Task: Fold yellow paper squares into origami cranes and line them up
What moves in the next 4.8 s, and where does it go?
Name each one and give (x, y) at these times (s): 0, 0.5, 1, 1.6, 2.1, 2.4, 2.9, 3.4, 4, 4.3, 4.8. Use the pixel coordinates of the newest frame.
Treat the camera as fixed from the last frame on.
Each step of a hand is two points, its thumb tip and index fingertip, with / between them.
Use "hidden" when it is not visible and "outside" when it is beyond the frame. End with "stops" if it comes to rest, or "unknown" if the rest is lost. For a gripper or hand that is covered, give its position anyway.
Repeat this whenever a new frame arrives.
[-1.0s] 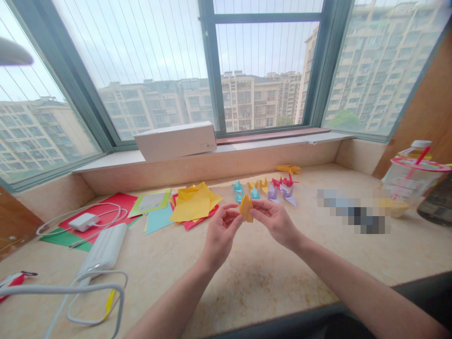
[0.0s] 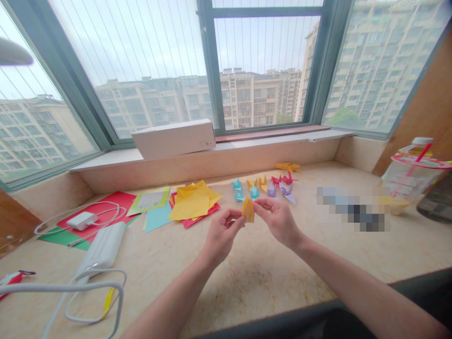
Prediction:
yellow origami crane: (248, 211) (250, 212) (250, 212) (242, 210) (247, 215) (246, 214) (244, 215) (243, 214) (236, 212) stops
left hand: (248, 218)/(245, 218) (249, 221)/(247, 220) (249, 219)/(247, 219) (240, 211)/(235, 204) (245, 218)/(246, 210) (243, 218)/(242, 201) (243, 217)/(247, 213) (250, 219)/(248, 217) (246, 216)/(240, 211) (245, 215)/(245, 213) (245, 216)/(245, 212)
right hand: (252, 205)/(250, 206) (252, 207)/(249, 206) (253, 206)/(250, 206) (251, 209)/(248, 202) (253, 215)/(254, 210) (254, 219)/(255, 215) (252, 218)/(249, 218) (252, 214)/(253, 217) (250, 217)/(247, 217) (250, 217)/(247, 218) (248, 216)/(245, 214)

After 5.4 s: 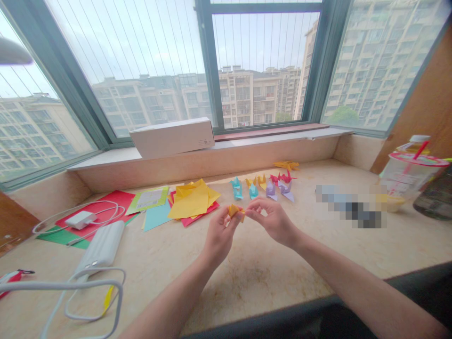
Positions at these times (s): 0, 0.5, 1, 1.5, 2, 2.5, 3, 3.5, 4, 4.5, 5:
left hand: (243, 212)/(244, 213) (241, 213)/(244, 214) (241, 211)/(244, 212) (242, 211)/(241, 215) (248, 214)/(245, 221) (249, 217)/(248, 223) (249, 218)/(244, 225) (250, 220)/(250, 224) (248, 218)/(249, 219) (250, 217)/(248, 218) (246, 214)/(246, 214)

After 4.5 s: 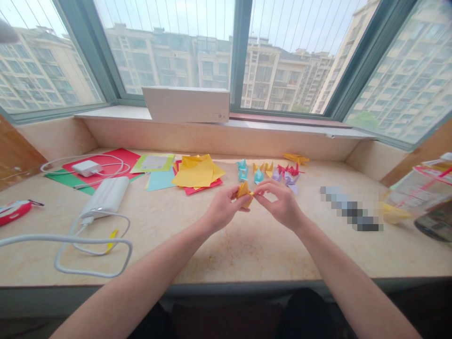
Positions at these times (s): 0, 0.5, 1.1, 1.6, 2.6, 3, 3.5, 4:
right hand: (257, 196)/(255, 196) (254, 198)/(251, 197) (252, 195)/(251, 193) (254, 193)/(254, 190) (256, 194)/(254, 187) (256, 195)/(257, 190) (253, 195)/(256, 191) (254, 197)/(249, 191)

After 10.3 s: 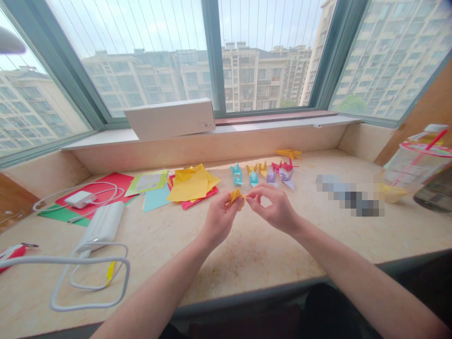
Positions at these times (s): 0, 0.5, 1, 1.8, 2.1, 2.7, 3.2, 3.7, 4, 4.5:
left hand: (244, 199)/(242, 206) (245, 202)/(242, 209) (241, 196)/(239, 204) (245, 199)/(242, 208) (246, 200)/(243, 198) (241, 196)/(233, 192) (244, 197)/(241, 196) (242, 198)/(235, 187) (243, 200)/(240, 195) (240, 197)/(237, 195)
right hand: (248, 200)/(247, 202) (246, 201)/(248, 203) (251, 192)/(248, 197) (247, 199)/(247, 203) (249, 196)/(249, 200) (253, 187)/(250, 198) (246, 196)/(243, 190) (245, 200)/(241, 184) (246, 201)/(240, 188) (247, 199)/(248, 198)

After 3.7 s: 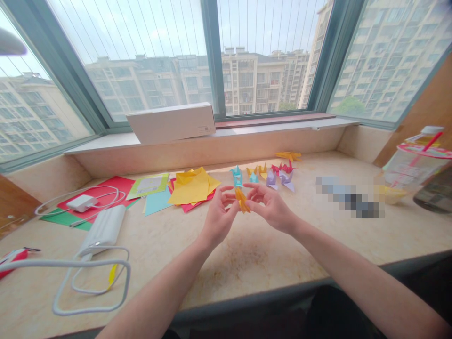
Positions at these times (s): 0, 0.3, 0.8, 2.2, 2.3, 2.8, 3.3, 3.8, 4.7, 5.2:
yellow origami crane: (242, 200) (244, 201) (242, 203) (239, 190) (239, 191) (241, 191) (240, 194) (241, 194) (242, 196) (244, 198)
left hand: (243, 201)/(235, 190) (244, 202)/(240, 198) (240, 199)/(237, 198) (239, 196)/(235, 190) (240, 197)/(236, 191) (242, 199)/(242, 196) (245, 201)/(243, 197) (244, 200)/(244, 198) (244, 199)/(244, 200) (238, 197)/(238, 197)
right hand: (246, 202)/(242, 187) (247, 204)/(241, 191) (248, 202)/(249, 200) (251, 193)/(243, 194) (247, 197)/(244, 198) (243, 203)/(247, 189) (246, 198)/(244, 196) (248, 197)/(251, 191) (249, 198)/(249, 190) (250, 199)/(248, 197)

